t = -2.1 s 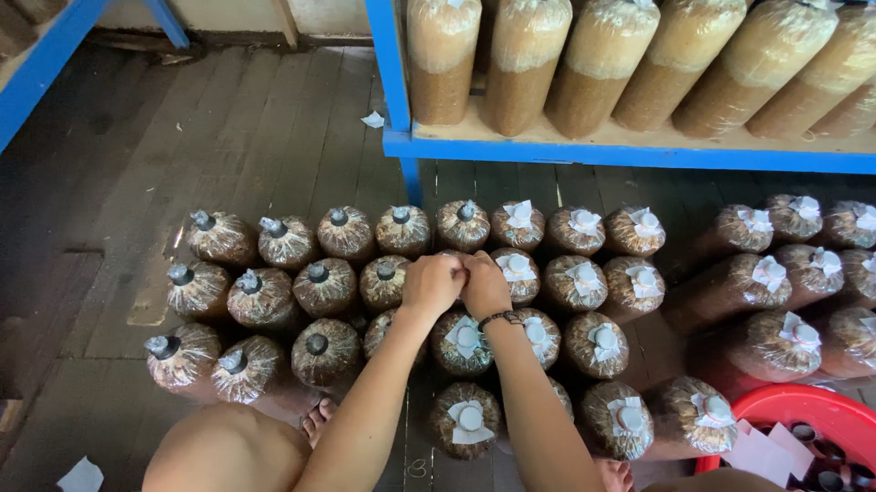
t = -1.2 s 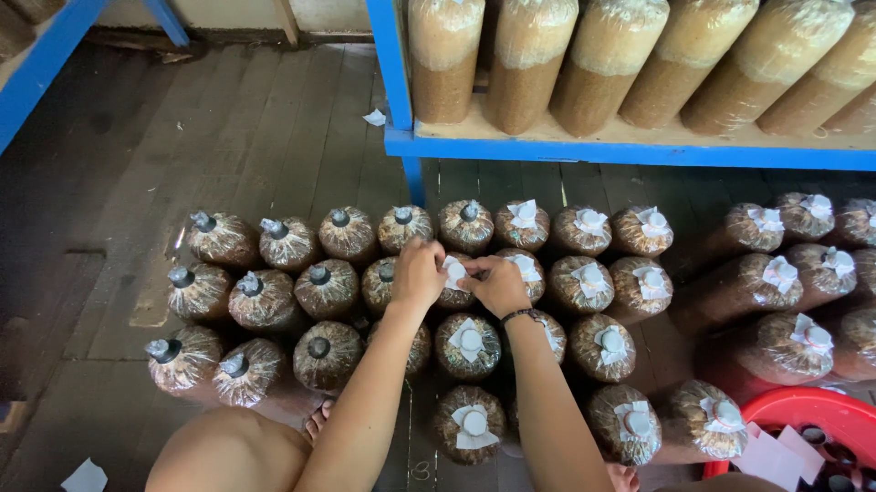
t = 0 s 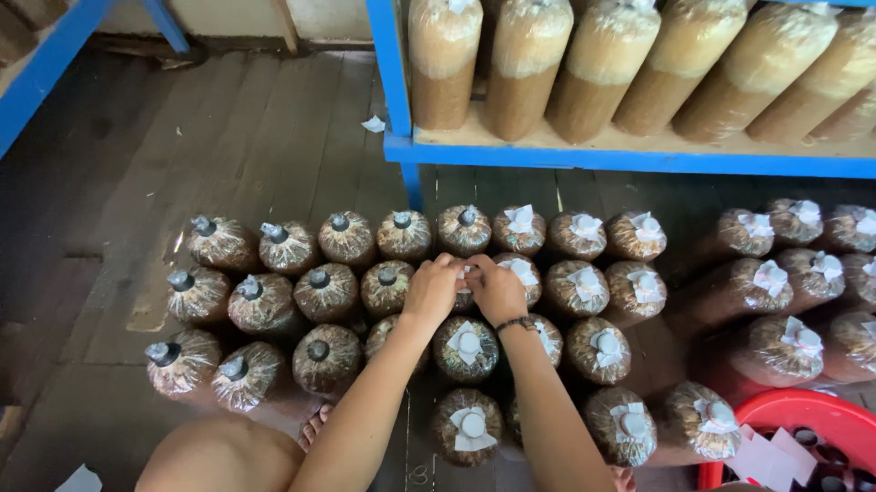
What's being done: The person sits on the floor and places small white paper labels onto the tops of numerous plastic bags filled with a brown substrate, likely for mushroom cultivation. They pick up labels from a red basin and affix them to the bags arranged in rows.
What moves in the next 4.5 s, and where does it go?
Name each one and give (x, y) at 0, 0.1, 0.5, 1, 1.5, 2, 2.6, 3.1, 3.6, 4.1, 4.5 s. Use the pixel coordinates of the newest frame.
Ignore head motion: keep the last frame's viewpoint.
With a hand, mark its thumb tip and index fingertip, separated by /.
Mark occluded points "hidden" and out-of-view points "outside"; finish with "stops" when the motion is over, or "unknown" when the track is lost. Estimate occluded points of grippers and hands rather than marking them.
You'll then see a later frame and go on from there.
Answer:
thin rubber band: hidden hidden (491, 308) hidden hidden hidden hidden hidden (472, 292) hidden hidden
left hand: (469, 282)/(459, 273) (466, 282)/(456, 276) (461, 286)/(458, 270) (462, 284)/(459, 269) (459, 288)/(460, 286) (448, 276)/(452, 286) (443, 272)/(449, 264) (462, 282)/(460, 268) stops
right hand: (470, 282)/(469, 267) (470, 285)/(469, 267) (515, 332)/(514, 338) (498, 263)/(479, 266) (462, 261)/(467, 263) (468, 271)/(472, 259) (469, 270)/(475, 261) (477, 276)/(483, 265) (471, 318)/(488, 330) (480, 282)/(471, 268) (472, 264)/(471, 265)

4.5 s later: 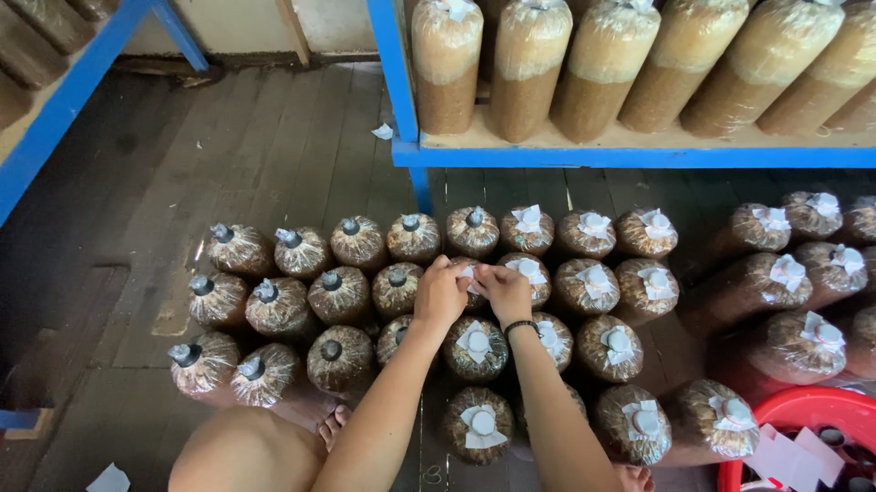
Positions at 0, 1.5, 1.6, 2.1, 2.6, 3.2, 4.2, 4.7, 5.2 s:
left hand: (470, 279)/(465, 265) (452, 271)/(454, 271) (452, 271)/(455, 270) (460, 282)/(465, 274) (458, 281)/(463, 270) (469, 332)/(474, 309) (443, 403)/(444, 392) (475, 251)/(468, 256) (473, 206)/(469, 210)
right hand: (481, 264)/(480, 266) (478, 277)/(478, 270) (481, 272)/(481, 266) (477, 290)/(474, 277) (478, 289)/(471, 277) (513, 323)/(512, 301) (418, 364)/(405, 348) (475, 198)/(469, 188) (500, 217)/(496, 212)

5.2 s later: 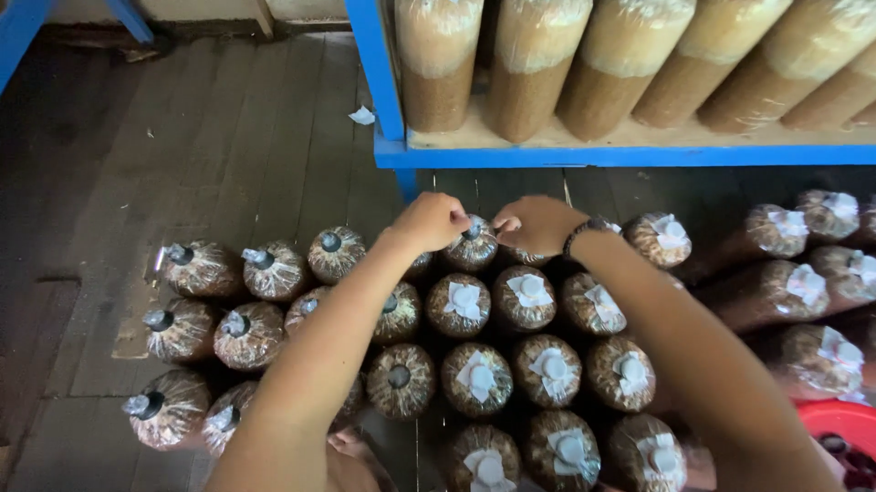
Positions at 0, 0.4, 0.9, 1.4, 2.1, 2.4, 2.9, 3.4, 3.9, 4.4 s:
right hand: (500, 236)/(496, 228) (479, 227)/(486, 223) (478, 229)/(480, 224) (485, 221)/(478, 227) (466, 248)/(478, 237) (469, 242)/(478, 230) (472, 241)/(484, 238) (469, 244)/(478, 233) (470, 250)/(482, 243) (482, 247)/(476, 236)

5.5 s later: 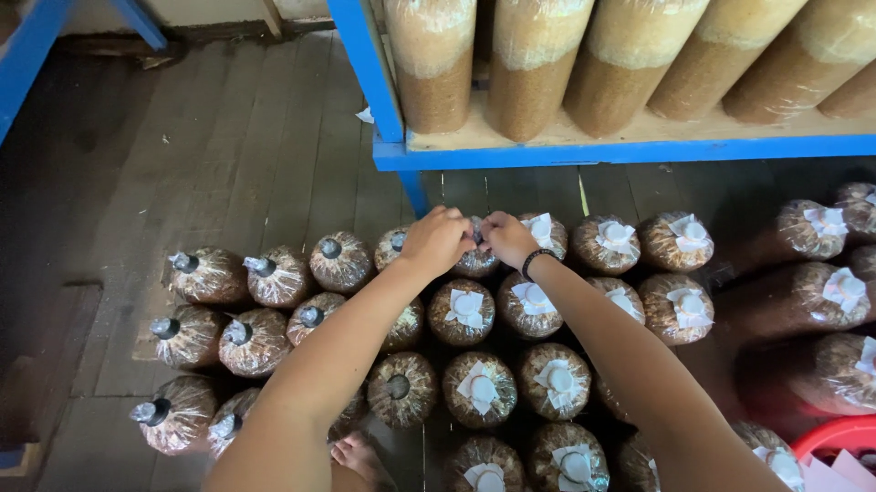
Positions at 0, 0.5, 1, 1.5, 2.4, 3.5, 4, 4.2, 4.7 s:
left hand: (470, 246)/(465, 241) (480, 250)/(479, 240) (469, 239)/(456, 240) (471, 245)/(464, 243) (465, 239)/(463, 247) (474, 245)/(480, 241) (481, 262)/(466, 259) (481, 252)/(470, 256) (470, 246)/(476, 247)

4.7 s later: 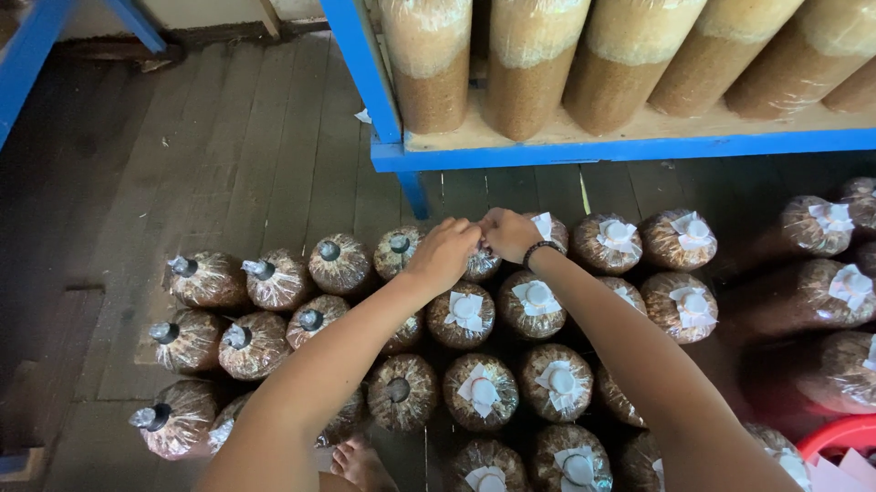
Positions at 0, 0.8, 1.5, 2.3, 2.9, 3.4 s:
left hand: (469, 248)/(475, 249) (475, 251)/(466, 252) (482, 253)/(468, 240) (474, 249)/(485, 223) (484, 249)/(475, 251) (481, 248)/(479, 244)

